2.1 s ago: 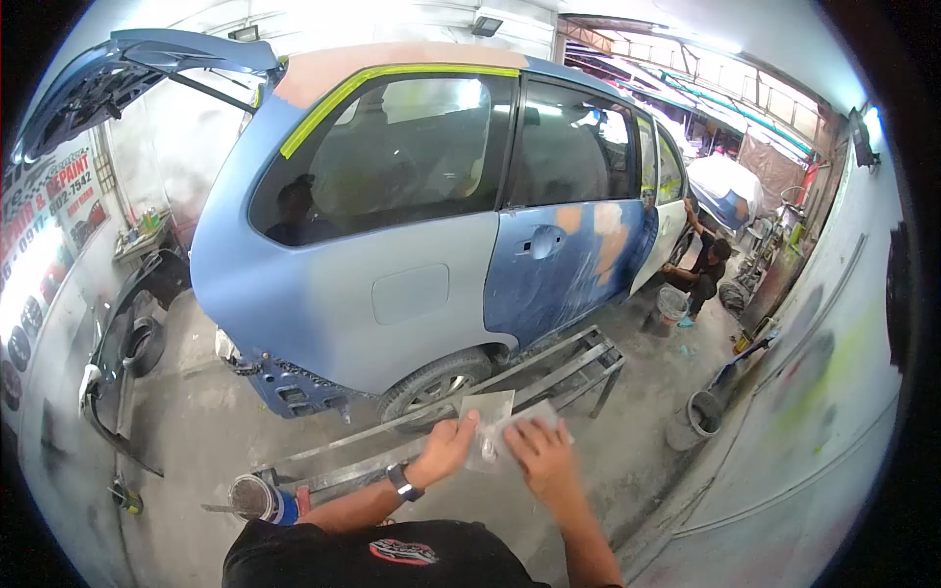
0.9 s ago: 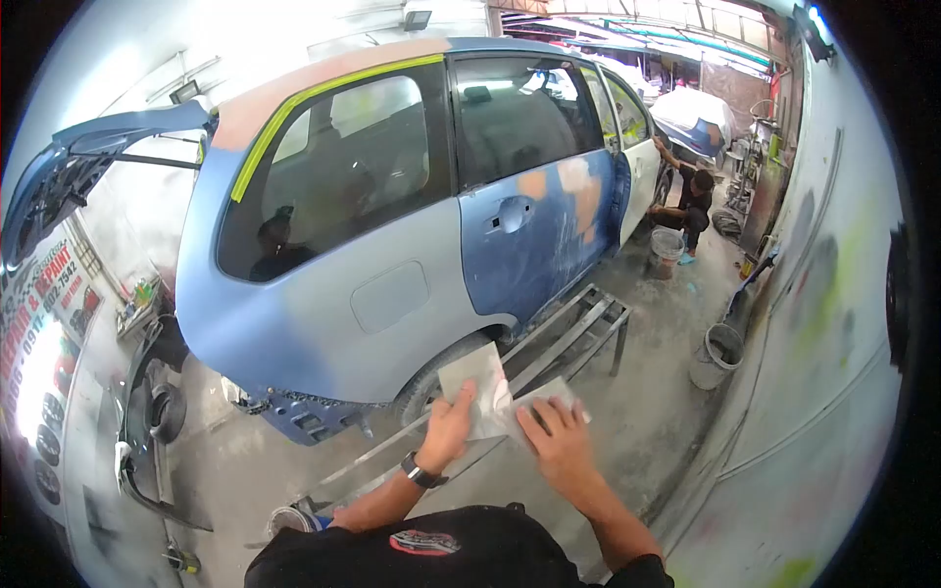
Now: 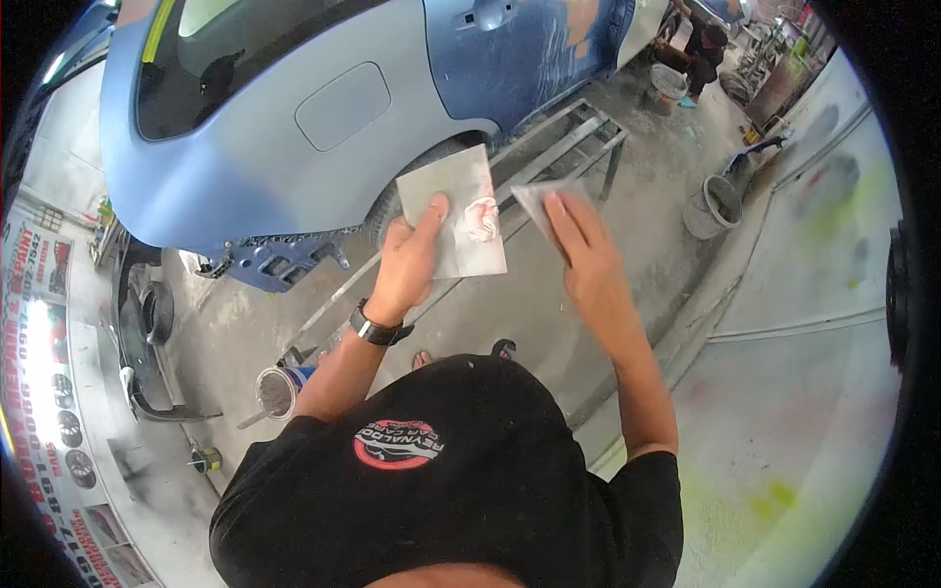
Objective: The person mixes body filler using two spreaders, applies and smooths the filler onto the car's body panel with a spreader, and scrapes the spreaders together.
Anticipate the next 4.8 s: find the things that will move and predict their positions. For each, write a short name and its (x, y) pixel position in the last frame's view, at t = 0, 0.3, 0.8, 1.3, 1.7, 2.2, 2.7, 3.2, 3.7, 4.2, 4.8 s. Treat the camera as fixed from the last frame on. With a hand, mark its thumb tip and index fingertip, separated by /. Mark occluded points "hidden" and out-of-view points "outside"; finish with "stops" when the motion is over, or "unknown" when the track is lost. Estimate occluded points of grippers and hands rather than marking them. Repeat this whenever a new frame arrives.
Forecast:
square metal spreader: (453, 215) (455, 217) (453, 204) (434, 206) (444, 201) (444, 199) (454, 209) (448, 207) (453, 211) (467, 214) (487, 232)
wide metal spreader: (548, 210) (510, 262) (509, 235) (544, 225) (526, 220) (551, 205) (551, 210) (549, 240) (522, 263) (522, 226) (596, 232)
left hand: (440, 195)/(462, 204) (450, 212)/(461, 225) (437, 190)/(457, 183) (424, 195)/(444, 206) (439, 194)/(457, 200) (429, 194)/(445, 196) (442, 204)/(456, 213) (434, 189)/(450, 189) (446, 197)/(454, 208) (452, 200)/(465, 192) (478, 219)/(489, 213)
right hand: (559, 242)/(547, 200) (512, 296)/(483, 271) (527, 272)/(507, 214) (533, 256)/(518, 210) (520, 259)/(499, 223) (548, 246)/(539, 201) (525, 253)/(508, 213) (549, 258)/(534, 224) (516, 298)/(494, 275) (537, 262)/(519, 220) (597, 240)/(596, 233)

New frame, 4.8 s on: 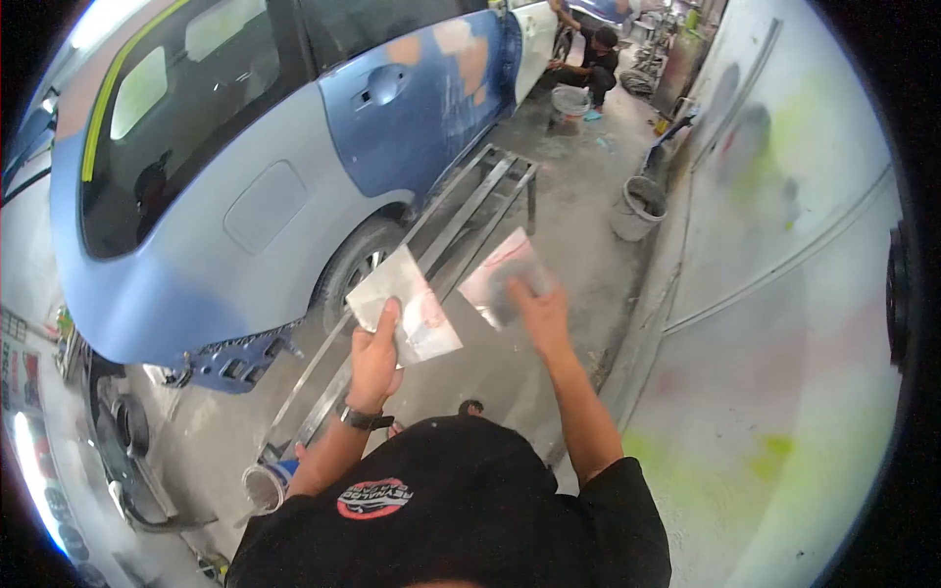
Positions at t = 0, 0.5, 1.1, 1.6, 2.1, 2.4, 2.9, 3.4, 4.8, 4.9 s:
square metal spreader: (403, 309) (420, 315) (392, 297) (390, 292) (419, 305) (401, 297) (384, 267) (369, 282) (367, 268) (381, 276)
wide metal spreader: (507, 279) (460, 311) (460, 335) (451, 294) (509, 267) (470, 327) (428, 289) (461, 281) (455, 330) (466, 316)
left hand: (391, 300)/(402, 291) (412, 306)/(425, 322) (379, 294)/(392, 294) (372, 285)/(388, 274) (405, 295)/(421, 291) (396, 291)/(407, 293) (374, 267)/(395, 251) (359, 274)/(378, 269) (348, 261)/(363, 255) (356, 274)/(372, 261)
right hand: (509, 287)/(508, 279) (475, 332)/(450, 305) (461, 371)/(429, 358) (472, 325)/(438, 302) (497, 310)/(466, 284) (467, 365)/(436, 352) (453, 326)/(414, 305) (453, 312)/(427, 280) (488, 351)/(453, 336) (496, 341)/(465, 314)

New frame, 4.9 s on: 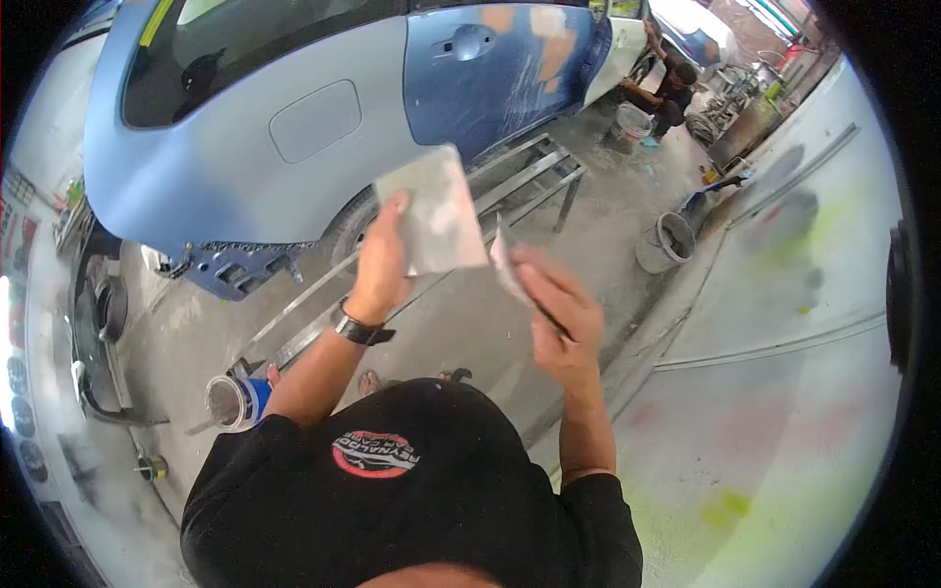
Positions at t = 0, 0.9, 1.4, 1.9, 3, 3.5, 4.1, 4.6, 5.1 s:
square metal spreader: (431, 212) (416, 241) (407, 254) (303, 260) (177, 267) (205, 266) (206, 280) (174, 286) (194, 290)
wide metal spreader: (515, 273) (486, 256) (463, 256) (353, 261) (254, 282) (230, 247) (220, 219) (228, 279) (236, 257)
left hand: (408, 201)/(425, 196) (408, 233)/(427, 248) (390, 237)/(411, 236) (299, 260)/(314, 282) (166, 271)/(175, 258) (196, 269)/(202, 259) (195, 278)/(208, 272) (159, 293)/(171, 279) (180, 287)/(192, 273)
right hand: (533, 309)/(519, 270) (477, 298)/(454, 267) (480, 287)/(455, 250) (368, 305)/(328, 295) (246, 242)/(248, 247) (243, 253)/(226, 243) (248, 221)/(211, 220) (258, 277)/(224, 282) (257, 256)/(222, 250)

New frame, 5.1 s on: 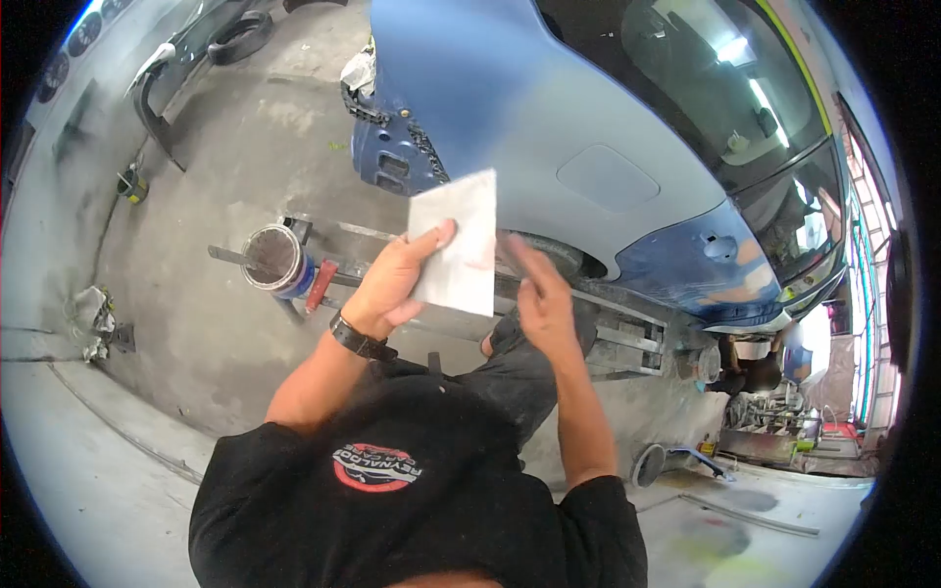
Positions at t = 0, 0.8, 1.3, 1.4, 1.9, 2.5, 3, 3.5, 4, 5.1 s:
square metal spreader: (454, 244) (419, 193) (443, 224) (436, 216) (447, 230) (439, 225) (452, 232) (465, 230) (491, 261) (470, 199)
wide metal spreader: (513, 260) (488, 284) (533, 245) (529, 247) (534, 253) (536, 268) (507, 287) (518, 274) (599, 265) (581, 254)
left hand: (447, 224)/(465, 220) (405, 174)/(422, 172) (434, 210)/(447, 200) (425, 204)/(441, 197) (445, 218)/(458, 231) (425, 206)/(446, 209) (445, 224)/(455, 243) (453, 220)/(463, 209) (484, 255)/(483, 261) (459, 201)/(469, 198)
right hand: (528, 284)/(514, 242) (510, 319)/(478, 291) (537, 277)/(510, 244) (546, 273)/(528, 236) (531, 282)/(513, 244) (535, 294)/(513, 260) (501, 330)/(473, 308) (533, 310)/(517, 266) (568, 296)/(559, 259) (572, 285)/(563, 246)

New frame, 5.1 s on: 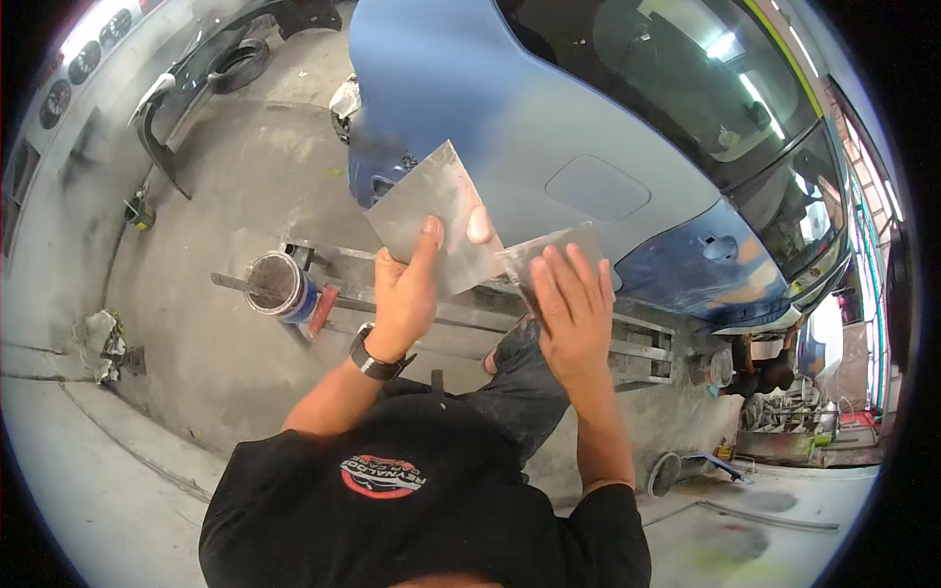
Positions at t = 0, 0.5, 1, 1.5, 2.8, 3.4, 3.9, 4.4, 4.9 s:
square metal spreader: (438, 222) (473, 212) (647, 164) (714, 112) outside outside stops
wide metal spreader: (554, 268) (560, 267) (630, 241) (734, 217) (798, 105) (821, 116) (819, 117) (819, 112) (827, 124)
left hand: (427, 225)/(438, 220) (464, 215)/(471, 223) (649, 158)/(643, 159) (713, 92)/(703, 107) unknown
right hand: (548, 299)/(534, 261) (539, 318)/(522, 286) (641, 250)/(633, 236) (743, 215)/(729, 200) (808, 122)/(798, 115) (824, 123)/(819, 115) (824, 122)/(819, 116) (823, 118)/(818, 111) (831, 126)/(827, 119)

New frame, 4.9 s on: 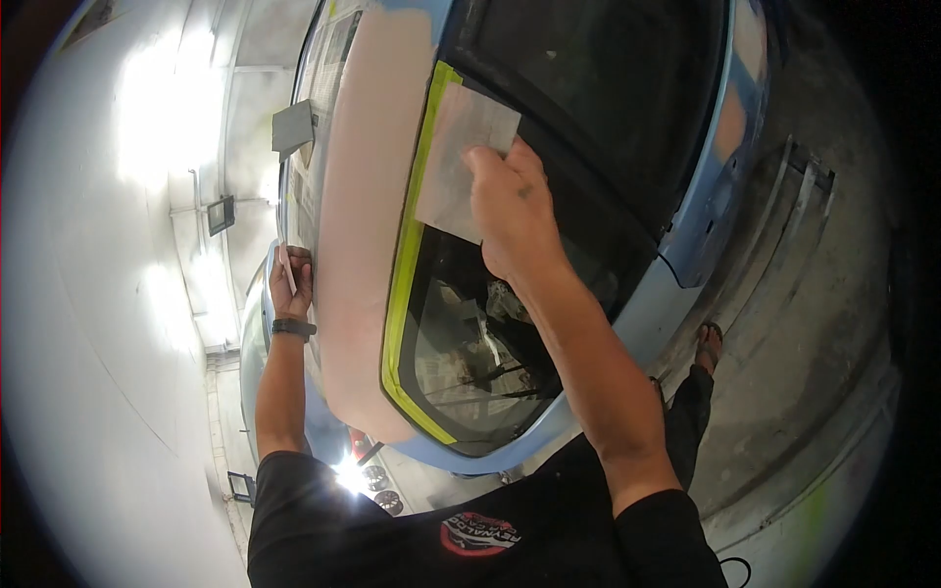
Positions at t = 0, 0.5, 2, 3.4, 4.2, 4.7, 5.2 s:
wide metal spreader: (466, 163) (438, 174) (432, 202) (417, 239) (416, 228) (404, 251) (392, 274)
right hand: (461, 154)/(444, 136) (440, 162)/(420, 146) (433, 195)/(420, 170) (415, 252)/(409, 221) (415, 236)/(413, 206) unknown

